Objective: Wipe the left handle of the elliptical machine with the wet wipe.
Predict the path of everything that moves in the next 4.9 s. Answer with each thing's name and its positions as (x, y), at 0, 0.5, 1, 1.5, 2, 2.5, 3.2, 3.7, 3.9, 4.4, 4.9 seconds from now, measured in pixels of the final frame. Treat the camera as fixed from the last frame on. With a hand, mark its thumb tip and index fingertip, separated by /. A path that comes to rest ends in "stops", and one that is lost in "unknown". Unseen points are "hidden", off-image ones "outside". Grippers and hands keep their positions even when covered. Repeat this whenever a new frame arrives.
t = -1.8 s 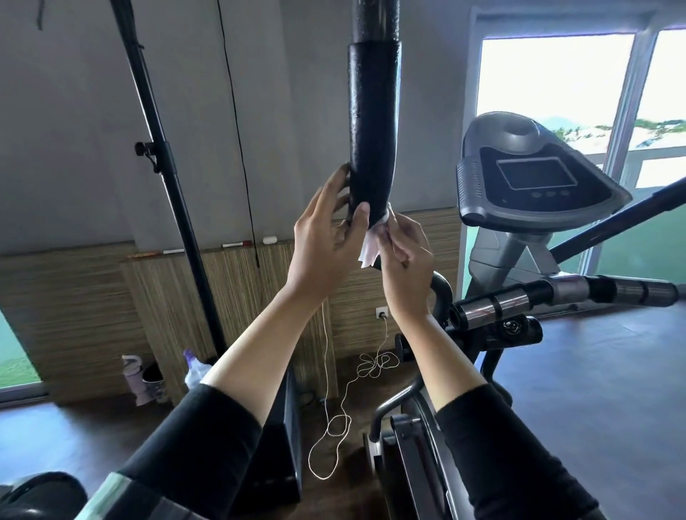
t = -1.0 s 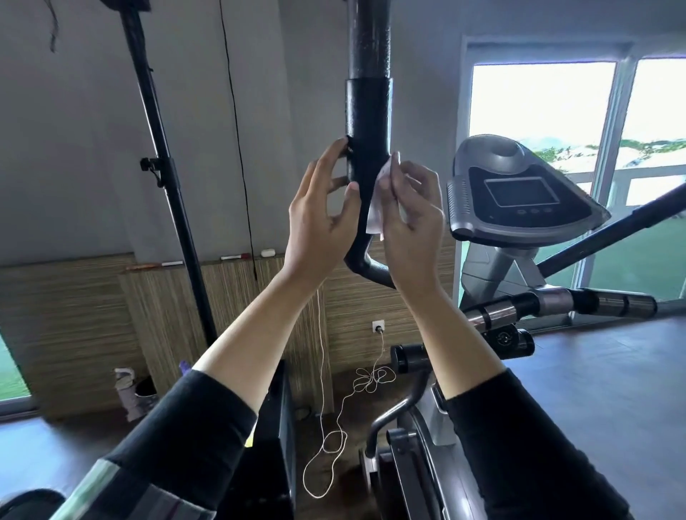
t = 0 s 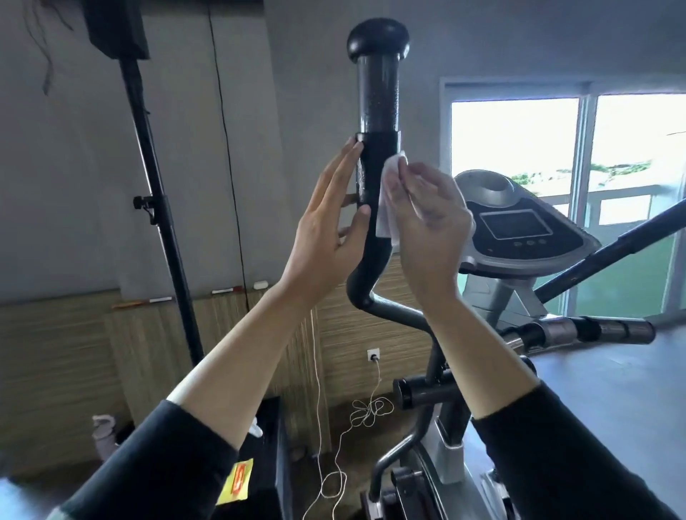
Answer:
white wet wipe: (388, 196) (385, 205) (382, 222) (378, 257) (368, 283) (354, 304) (353, 309) (350, 305) (352, 305) (350, 304) (351, 296)
left hand: (363, 207)/(357, 143) (364, 215)/(356, 153) (360, 228)/(352, 172) (353, 258)/(349, 211) (346, 269)/(351, 229) (344, 272)/(354, 250) (348, 276)/(359, 258) (346, 277)/(357, 260) (347, 278)/(356, 261) (350, 275)/(358, 260) (355, 273)/(360, 260)
right hand: (391, 178)/(398, 162) (389, 186)/(399, 168) (384, 212)/(393, 194) (381, 257)/(390, 243) (373, 284)/(378, 276) (364, 299)/(368, 293) (356, 310)/(363, 302) (355, 307)/(367, 304) (355, 306)/(365, 304) (352, 304)/(357, 303) (347, 296)/(356, 296)

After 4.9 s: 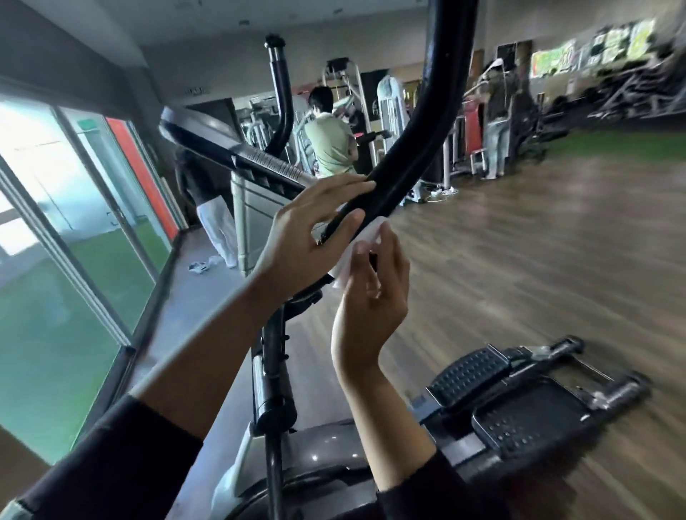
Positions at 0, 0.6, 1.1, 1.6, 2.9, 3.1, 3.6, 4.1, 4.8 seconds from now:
white wet wipe: (358, 248) (401, 198) (418, 171) (431, 152) (451, 56) (448, 53) (443, 60) (436, 60) (432, 88)
left hand: (354, 207)/(365, 178) (360, 198)/(379, 165) (373, 181)/(397, 139) (391, 160)/(418, 108) (418, 106)/(425, 22) (424, 95)/(428, 5) (419, 119)/(428, 40) (411, 134)/(417, 69) (381, 180)/(404, 137)
right hand: (361, 249)/(382, 229) (412, 190)/(430, 173) (423, 170)/(444, 148) (438, 150)/(456, 126) (454, 45)/(472, 10) (451, 36)/(470, 2) (447, 47)/(462, 11) (434, 51)/(443, 13) (428, 87)/(442, 60)

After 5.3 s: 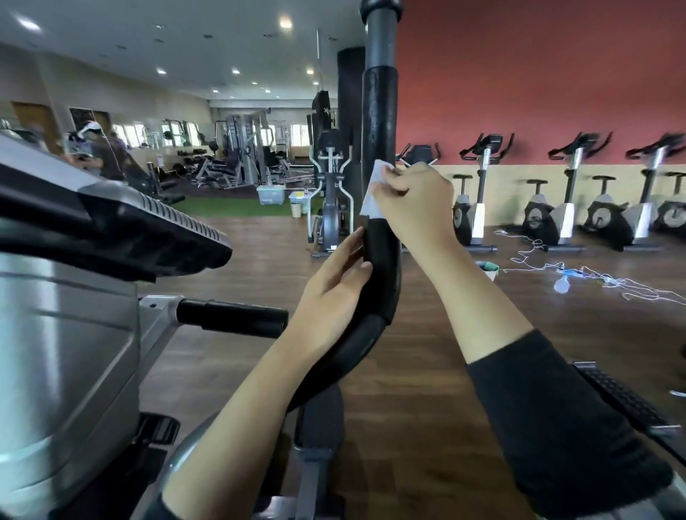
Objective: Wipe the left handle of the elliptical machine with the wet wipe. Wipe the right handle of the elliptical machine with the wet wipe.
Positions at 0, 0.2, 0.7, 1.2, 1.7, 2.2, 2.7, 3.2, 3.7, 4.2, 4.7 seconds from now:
white wet wipe: (375, 189) (380, 224) (380, 262) (381, 288) (385, 308) (390, 333) outside outside hidden hidden outside
left hand: (372, 264)/(366, 232) (365, 281)/(365, 246) (363, 302)/(370, 266) (358, 308)/(367, 272) (360, 309)/(369, 274) (326, 333)/(344, 303) outside unknown
right hand: (376, 180)/(379, 170) (382, 215)/(383, 198) (383, 253)/(384, 232) (384, 281)/(385, 255) (383, 295)/(390, 269) (391, 326)/(396, 295) outside outside unknown

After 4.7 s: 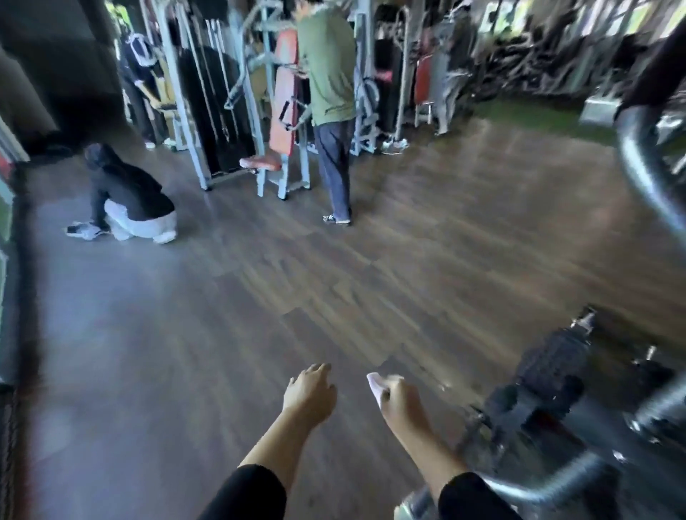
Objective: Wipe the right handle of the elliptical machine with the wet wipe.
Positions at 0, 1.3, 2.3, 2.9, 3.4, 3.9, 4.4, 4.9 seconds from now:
white wet wipe: (376, 386) (660, 108) (678, 77) outside outside outside outside outside
left hand: (333, 382)/(332, 366) (644, 63)/(661, 31) (672, 32)/outside outside outside outside outside outside
right hand: (375, 377)/(386, 402) (674, 86)/outside outside outside outside outside outside outside

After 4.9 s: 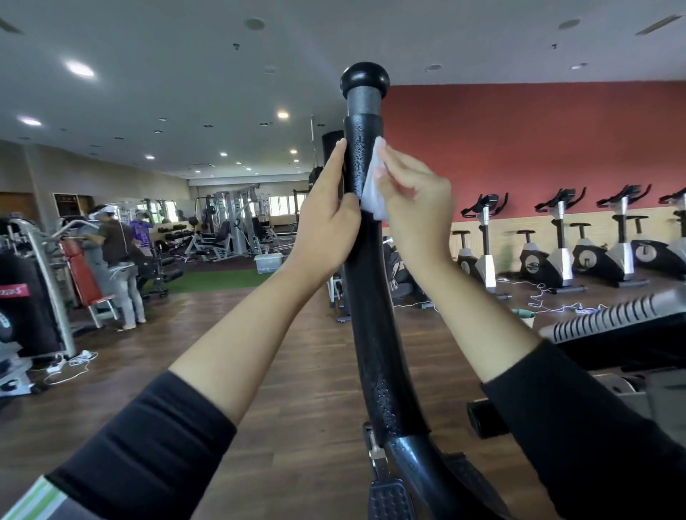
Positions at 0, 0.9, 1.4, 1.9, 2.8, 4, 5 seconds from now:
white wet wipe: (375, 180) (371, 149) (370, 207) (377, 270) (394, 376) (373, 390) (355, 308)
left hand: (345, 196)/(353, 139) (346, 218)/(344, 168) (349, 265)/(343, 220) (354, 316)/(346, 272) (361, 393)/(354, 333) (349, 313)/(345, 265) (342, 259)/(342, 222)
right hand: (381, 174)/(381, 146) (375, 158)/(371, 130) (368, 217)/(369, 183) (373, 272)/(374, 239) (397, 370)/(394, 333) (372, 395)/(378, 377) (355, 315)/(360, 297)

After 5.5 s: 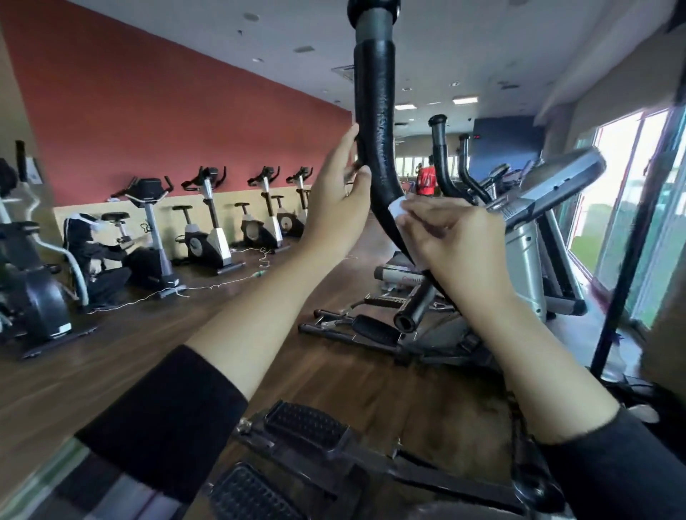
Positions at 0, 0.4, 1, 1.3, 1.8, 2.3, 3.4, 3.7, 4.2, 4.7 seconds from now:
white wet wipe: (401, 215) (397, 215) (379, 170) (379, 168) (368, 153) (363, 131) (355, 112) (351, 129) (355, 127) (360, 163)
left hand: (364, 172)/(355, 127) (360, 166)/(358, 119) (353, 131)/(355, 89) (353, 132)/(355, 92) (356, 130)/(356, 82) (358, 127)/(356, 71) (373, 127)/(381, 72) (374, 136)/(379, 77) (377, 148)/(386, 92) (386, 178)/(399, 126)
right hand: (408, 217)/(405, 202) (399, 218)/(403, 203) (382, 155)/(387, 139) (383, 170)/(385, 152) (366, 137)/(372, 117) (357, 113)/(368, 98) (349, 95)/(352, 77) (347, 120)/(348, 96) (351, 124)/(353, 102) (359, 164)/(354, 141)

